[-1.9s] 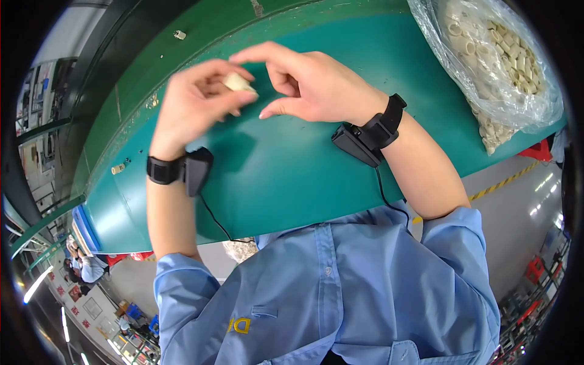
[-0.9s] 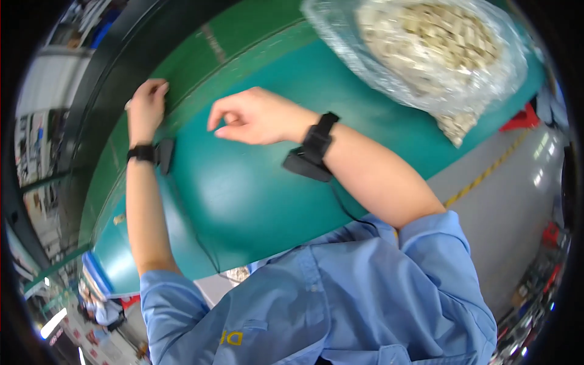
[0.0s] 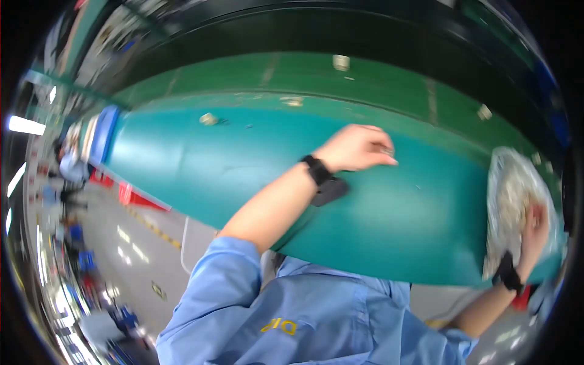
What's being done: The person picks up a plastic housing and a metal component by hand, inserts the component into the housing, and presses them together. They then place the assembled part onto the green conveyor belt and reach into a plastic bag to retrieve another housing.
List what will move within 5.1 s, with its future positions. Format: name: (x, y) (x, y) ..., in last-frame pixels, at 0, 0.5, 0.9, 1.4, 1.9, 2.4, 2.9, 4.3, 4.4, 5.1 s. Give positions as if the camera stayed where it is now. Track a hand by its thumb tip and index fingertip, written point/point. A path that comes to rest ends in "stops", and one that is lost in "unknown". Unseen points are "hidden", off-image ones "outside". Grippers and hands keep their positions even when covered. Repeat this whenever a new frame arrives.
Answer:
cream socket insert with metal contacts: hidden hidden hidden hidden (396, 150) (393, 152) hidden (404, 161) stops
cream cylindrical plastic housing: hidden hidden hidden (413, 161) (407, 143) (402, 146) (393, 158) (407, 150) stops
left hand: (388, 160)/(385, 151) (367, 153)/(365, 144) (354, 136)/(356, 133) (400, 167)/(402, 157) (395, 154)/(398, 134) (392, 157)/(395, 127) (386, 169)/(391, 140) (399, 160)/(407, 138) stops
right hand: (531, 204)/(533, 199) (515, 194)/(515, 187) unknown

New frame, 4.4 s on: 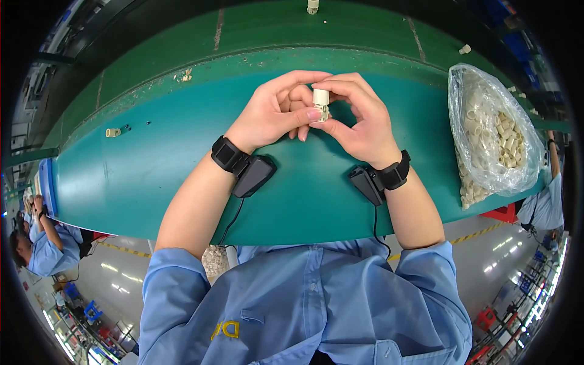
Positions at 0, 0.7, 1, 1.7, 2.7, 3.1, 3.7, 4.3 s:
cream socket insert with metal contacts: (321, 112) (323, 114) (325, 112) (351, 109) (271, 11) (276, 19) stops
cream cylindrical plastic housing: (321, 96) (322, 98) (324, 96) (351, 95) (268, 6) (273, 11) stops
cream cylindrical plastic housing: (110, 133) (110, 133) (110, 133) (110, 133) (110, 133) (110, 133) (106, 138) (156, 110)
cream slotted socket insert: (117, 132) (117, 132) (117, 132) (117, 132) (117, 132) (117, 132) (113, 136) (165, 108)
left hand: (317, 111)/(326, 77) (316, 108)/(327, 80) (318, 107)/(329, 85) (316, 86)/(328, 86) (250, 19)/(242, 11) (221, 62)/(203, 39) (109, 140)/(99, 138) (172, 112)/(166, 101)
right hand: (317, 122)/(319, 85) (312, 126)/(317, 91) (315, 123)/(321, 86) (327, 120)/(328, 85) (356, 106)/(355, 74) (342, 114)/(339, 82) (329, 119)/(324, 92) (334, 114)/(329, 94)

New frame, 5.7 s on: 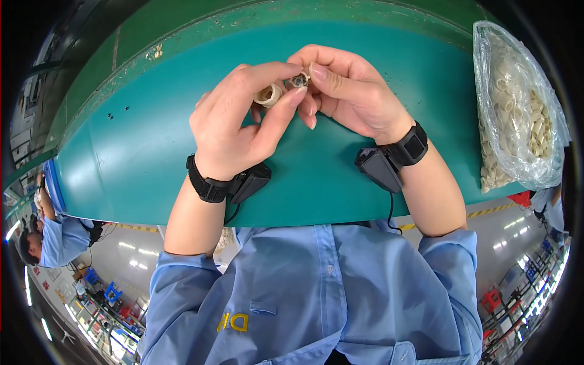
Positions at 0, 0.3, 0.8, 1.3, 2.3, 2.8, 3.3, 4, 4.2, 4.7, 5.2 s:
cream cylindrical plastic housing: (268, 95) (267, 97) (253, 118) (255, 114) (258, 108) (254, 108) (171, 102) (72, 113) (59, 155) (83, 151) hidden
cream slotted socket insert: (302, 78) (301, 78) (301, 77) (305, 78) (299, 81) (297, 81) (298, 80) (310, 80) (293, 79) (270, 94) (286, 89)
small metal contact component: (297, 81) (295, 81) (289, 94) (290, 93) (292, 91) (288, 89) (224, 64) (125, 46) (75, 121) (101, 135) (103, 128)
left hand: (297, 88)/(294, 75) (295, 85)/(288, 76) (291, 100)/(275, 89) unknown

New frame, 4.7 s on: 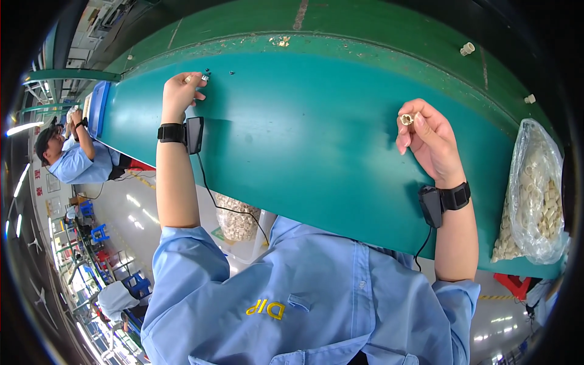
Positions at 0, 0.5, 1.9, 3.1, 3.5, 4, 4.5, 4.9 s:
small cream socket piece: hidden hidden (176, 112) (178, 75) stops
left hand: (199, 73)/(200, 77) (265, 73)/(271, 71) (179, 100)/(173, 104) (168, 74)/(160, 77) (136, 111)/(140, 107) (187, 81)/(185, 80) (192, 83)/(187, 83) (103, 114)/(104, 119)
right hand: (417, 114)/(403, 113) (430, 115)/(414, 118) (406, 139)/(396, 131) (405, 130)/(396, 128) (396, 128)/(388, 125) (378, 117)/(372, 113) (376, 119)/(370, 115) (376, 124)/(372, 121)

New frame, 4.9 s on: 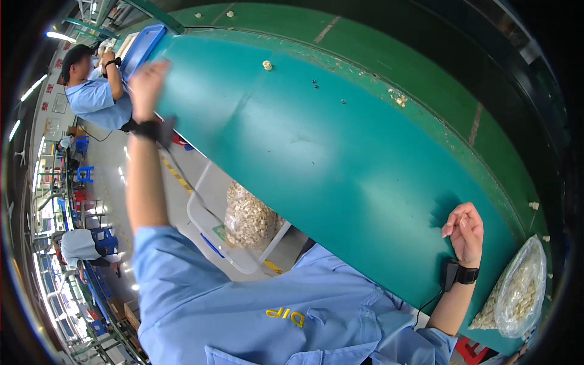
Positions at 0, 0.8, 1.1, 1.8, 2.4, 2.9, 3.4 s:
cream cylindrical plastic housing: hidden hidden (440, 219) (491, 226) (485, 220) (482, 222) (480, 224)
left hand: (167, 58)/(163, 64) (272, 133)/(285, 108) (430, 224)/(463, 210) (481, 232)/(502, 216) (387, 119)/(376, 96) (371, 104)/(358, 84) (361, 93)/(355, 84)
right hand: (463, 218)/(458, 212) (463, 222)/(457, 216) (471, 236)/(464, 226) (489, 230)/(490, 225) (483, 225)/(486, 220) (479, 227)/(482, 223) (477, 229)/(480, 224)

